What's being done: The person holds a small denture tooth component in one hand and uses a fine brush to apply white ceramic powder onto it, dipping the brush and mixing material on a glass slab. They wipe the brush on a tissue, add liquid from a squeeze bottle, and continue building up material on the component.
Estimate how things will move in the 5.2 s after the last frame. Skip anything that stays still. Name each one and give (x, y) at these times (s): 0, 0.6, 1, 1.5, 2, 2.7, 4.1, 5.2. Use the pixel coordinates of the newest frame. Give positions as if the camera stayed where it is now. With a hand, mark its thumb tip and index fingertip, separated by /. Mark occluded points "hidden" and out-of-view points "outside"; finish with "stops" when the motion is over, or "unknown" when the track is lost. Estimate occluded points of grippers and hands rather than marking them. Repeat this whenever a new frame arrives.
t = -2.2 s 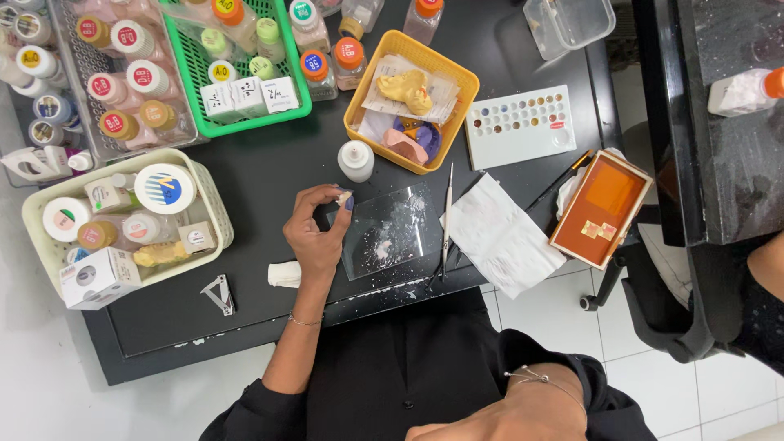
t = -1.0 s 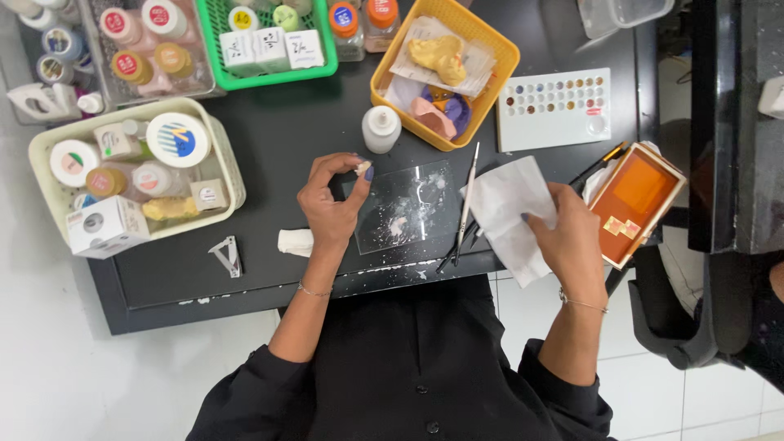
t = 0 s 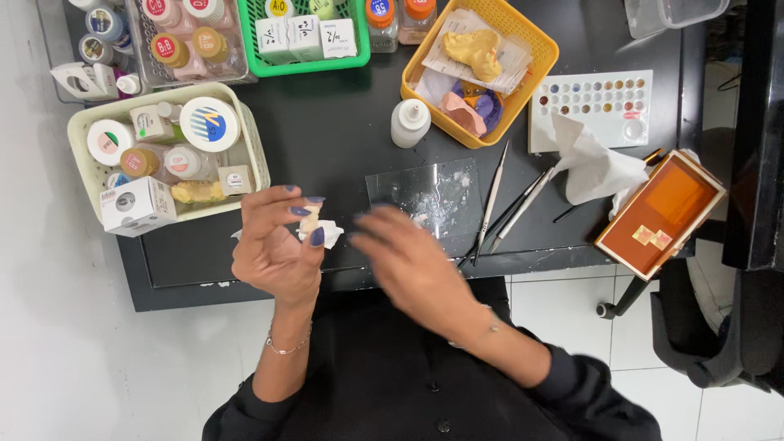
small denture tooth piece: (310, 218) (349, 199) (367, 182) (382, 182) (384, 179) (386, 181) (385, 176) (385, 174)
small folded white tissue: (328, 234) (467, 184) (459, 179) (441, 180) (442, 189) (460, 173) (410, 215) (431, 193)
left hand: (324, 221)/(300, 207) (359, 204)/(344, 195) (373, 186)/(363, 177) (387, 187)/(379, 174) (387, 185)/(379, 173) (390, 185)/(382, 174) (388, 182)/(380, 169) (390, 180)/(382, 167)
right hand: (385, 268)/(366, 243) (475, 201)/(470, 179) (473, 197)/(467, 181) (463, 207)/(445, 183) (465, 219)/(447, 194) (474, 213)/(464, 179) (433, 238)/(413, 221) (444, 226)/(435, 200)

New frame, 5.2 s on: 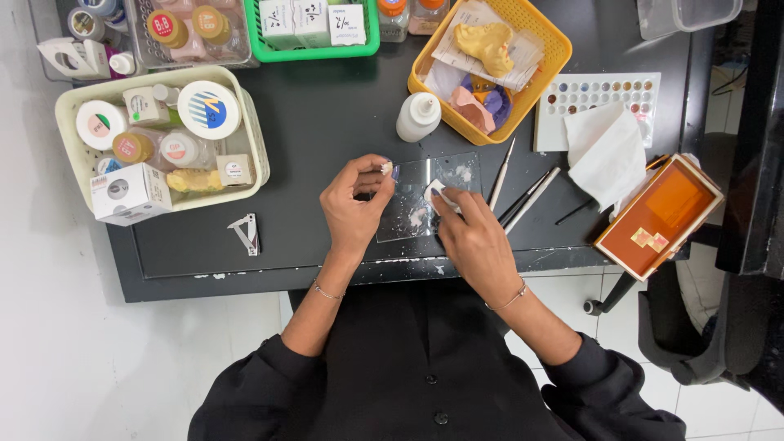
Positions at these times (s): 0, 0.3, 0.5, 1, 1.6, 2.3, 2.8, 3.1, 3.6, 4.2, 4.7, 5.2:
small denture tooth piece: (386, 168) (384, 166) (371, 163) (358, 162) (367, 165) (369, 163) (356, 162) (347, 162) (349, 161) (266, 186) (359, 181) (363, 175)
small folded white tissue: (435, 190) (436, 186) (400, 181) (394, 173) (456, 191) (451, 221) (376, 220) (387, 192) (442, 196) (337, 187) (337, 187) hidden
silver-handled craft knife: (530, 201) (530, 201) (530, 201) (530, 201) (530, 201) (530, 201) (530, 201) (530, 201) (530, 201) (530, 201) (526, 194) (536, 219)
left hand: (390, 174)/(383, 161) (388, 171)/(381, 160) (377, 167)/(367, 158) (363, 165)/(353, 157) (374, 168)/(364, 159) (375, 167)/(366, 157) (361, 164)/(353, 156) (353, 164)/(343, 155) (354, 165)/(344, 155) (273, 188)/(257, 185) (365, 184)/(351, 177) (367, 176)/(356, 168)
right hand: (444, 223)/(435, 197) (446, 197)/(437, 178) (425, 207)/(407, 181) (416, 205)/(395, 178) (463, 210)/(451, 192) (456, 231)/(446, 218) (392, 245)/(370, 221) (398, 215)/(379, 191) (445, 200)/(436, 184) (449, 207)/(444, 187) (501, 210)/(526, 199) (524, 221)/(522, 215)

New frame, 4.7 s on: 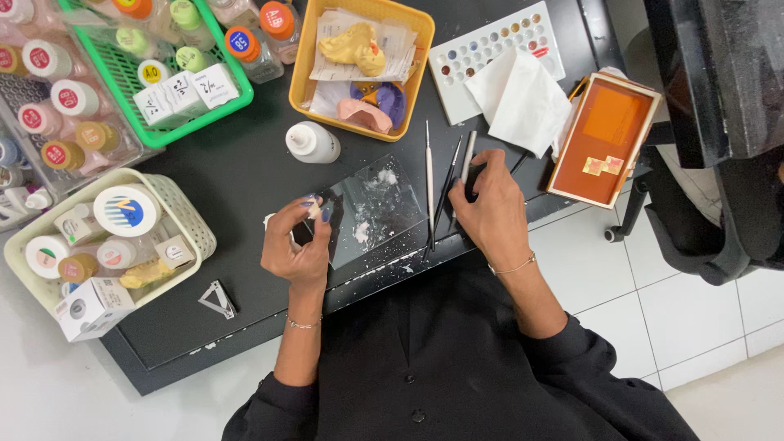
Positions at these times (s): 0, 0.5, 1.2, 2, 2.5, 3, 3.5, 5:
small denture tooth piece: (315, 208) (315, 202) (315, 194) (316, 191) (317, 191) (317, 190) (318, 191) (326, 186)
silver-handled craft knife: (467, 165) (488, 183) (508, 203) (422, 213) (413, 218) (419, 200) (423, 209) (413, 242)
left hand: (321, 208)/(305, 207) (320, 201)/(304, 198) (322, 195)/(306, 190) (323, 190)/(306, 186) (323, 190)/(308, 185) (324, 190)/(307, 185) (326, 188)/(309, 184) (334, 185)/(318, 180)
right hand: (461, 183)/(480, 164) (487, 185)/(484, 180) (483, 217)/(475, 215) (446, 218)/(439, 207) (439, 220)/(430, 208) (444, 206)/(435, 194) (442, 209)/(433, 196) (440, 246)/(434, 236)

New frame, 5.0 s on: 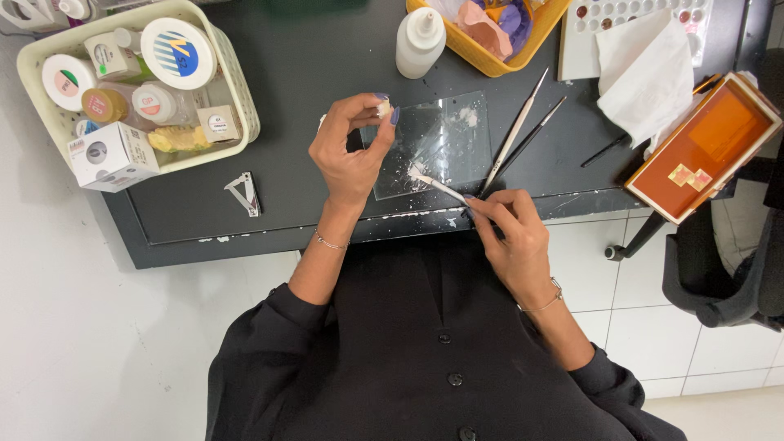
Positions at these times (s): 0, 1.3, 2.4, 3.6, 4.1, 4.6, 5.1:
small denture tooth piece: (383, 108) (390, 110) (397, 106) stops
silver-handled craft knife: (459, 197) (446, 213) (450, 208) (470, 199) (468, 197) (468, 198) (459, 202)
left hand: (391, 110)/(378, 99) (397, 113)/(384, 99) (404, 111)/(393, 97) stops
right hand: (475, 211)/(474, 198) (455, 235)/(460, 213) (454, 224)/(453, 198) (479, 220)/(474, 195) (480, 211)/(471, 188) (480, 209)/(466, 188) (467, 223)/(459, 204)

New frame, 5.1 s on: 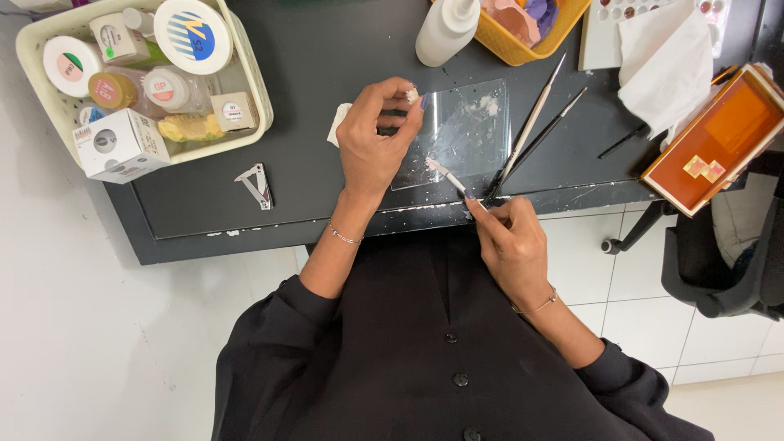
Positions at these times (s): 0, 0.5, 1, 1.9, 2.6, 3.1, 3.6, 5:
silver-handled craft knife: (469, 195) (495, 189) (481, 189) (473, 192) (473, 206) (472, 192) (470, 199) (479, 191)
right hand: (477, 216)/(469, 197) (505, 207)/(503, 185) (491, 199)/(487, 177) (481, 206)/(473, 189) (482, 220)/(473, 202) (483, 207)/(475, 190) (485, 211)/(475, 194) (485, 198)/(480, 179)

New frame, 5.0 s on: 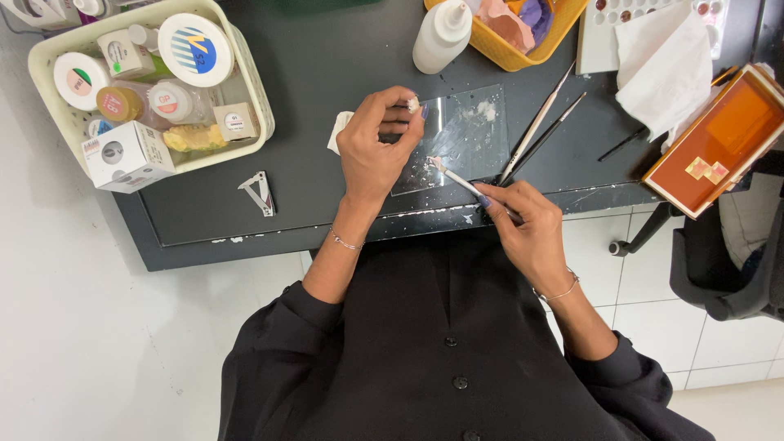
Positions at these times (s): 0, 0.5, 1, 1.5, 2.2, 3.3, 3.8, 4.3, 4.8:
small denture tooth piece: (413, 104) (414, 104) (413, 105) (411, 105) (445, 163) (428, 161) (411, 149) stops
silver-handled craft knife: (480, 195) (493, 200) (488, 195) (488, 185) (483, 195) (489, 196) (520, 161) (516, 156) (506, 162)
left hand: (421, 110)/(412, 96) (421, 109)/(412, 97) (420, 110)/(411, 96) (419, 110)/(410, 96) (446, 170)/(445, 150) (434, 163)/(427, 148) (415, 156)/(407, 139) stops
right hand: (487, 202)/(481, 183) (501, 206)/(493, 188) (496, 202)/(491, 183) (498, 200)/(496, 184) (487, 204)/(490, 193) (502, 203)/(502, 188) (534, 176)/(537, 161) (524, 170)/(528, 155) (517, 174)/(519, 158)

